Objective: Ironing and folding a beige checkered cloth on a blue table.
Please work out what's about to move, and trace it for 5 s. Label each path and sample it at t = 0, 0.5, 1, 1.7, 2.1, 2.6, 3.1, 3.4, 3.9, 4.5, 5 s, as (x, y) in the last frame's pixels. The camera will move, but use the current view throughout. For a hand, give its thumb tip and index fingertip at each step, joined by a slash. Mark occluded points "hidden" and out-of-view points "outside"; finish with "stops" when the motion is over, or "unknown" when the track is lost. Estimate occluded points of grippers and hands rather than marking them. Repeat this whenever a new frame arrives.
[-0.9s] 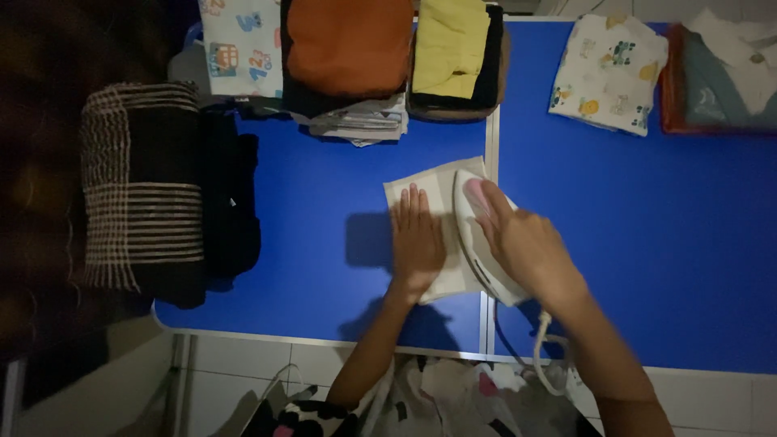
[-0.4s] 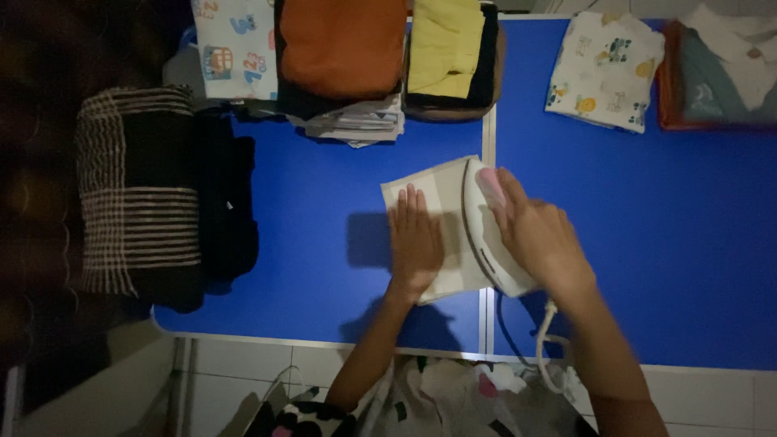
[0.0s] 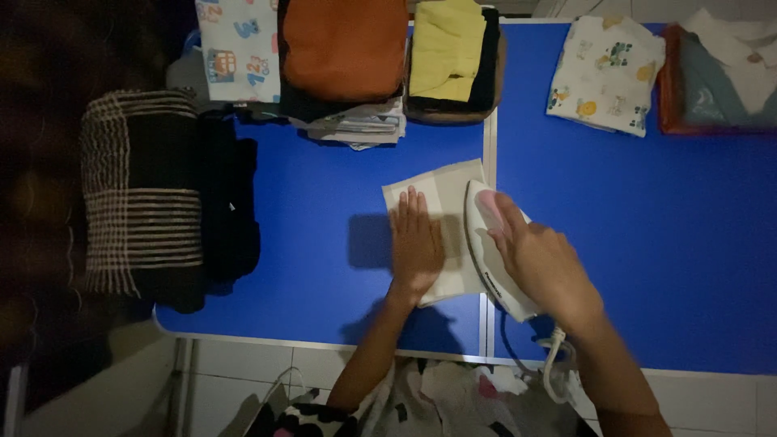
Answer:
white iron with pink handle: (503, 250) (491, 229) (500, 259) (490, 229) (498, 261) (478, 225) (510, 271) (488, 227) (489, 229) (480, 233) (484, 245)
right hand: (492, 237)/(499, 201) (483, 208)/(490, 174) (496, 245)/(498, 206) (479, 207)/(484, 172) (492, 246)/(495, 205) (466, 203)/(472, 167) (502, 260)/(505, 219) (482, 204)/(490, 169) (478, 208)/(484, 172) (472, 215)/(478, 175) (475, 230)/(482, 191)

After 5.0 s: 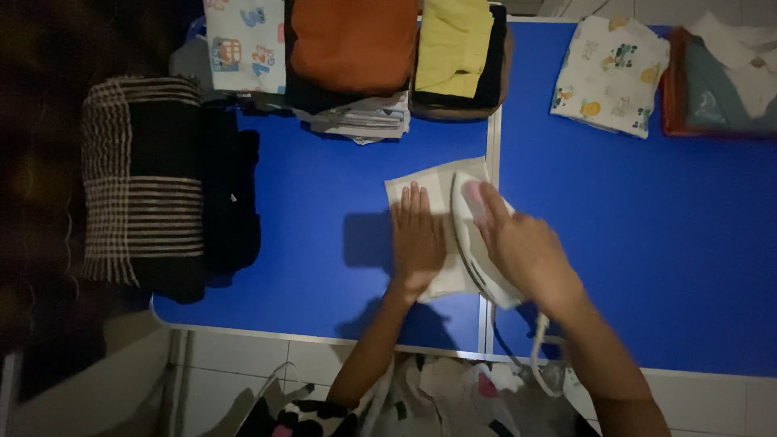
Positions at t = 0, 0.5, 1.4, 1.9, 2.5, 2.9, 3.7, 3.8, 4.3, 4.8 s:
white iron with pink handle: (488, 240) (485, 229) (487, 229) (495, 240) (474, 208) (490, 228) (468, 203) (474, 205) (539, 250) (612, 246)
left hand: (443, 220)/(424, 191) (440, 218)/(421, 190) (439, 217)/(421, 190) (437, 218)/(420, 190) (438, 218)/(421, 189) (437, 219)/(419, 189) (438, 217)/(421, 187) (438, 216)/(420, 187) (435, 215)/(419, 186) (439, 186)/(418, 167)
right hand: (480, 225)/(487, 186) (473, 212)/(478, 175) (480, 213)/(485, 175) (486, 219)/(490, 183) (461, 181)/(463, 146) (482, 209)/(484, 172) (455, 178)/(455, 144) (464, 180)/(465, 145) (539, 226)/(546, 187) (620, 219)/(641, 189)

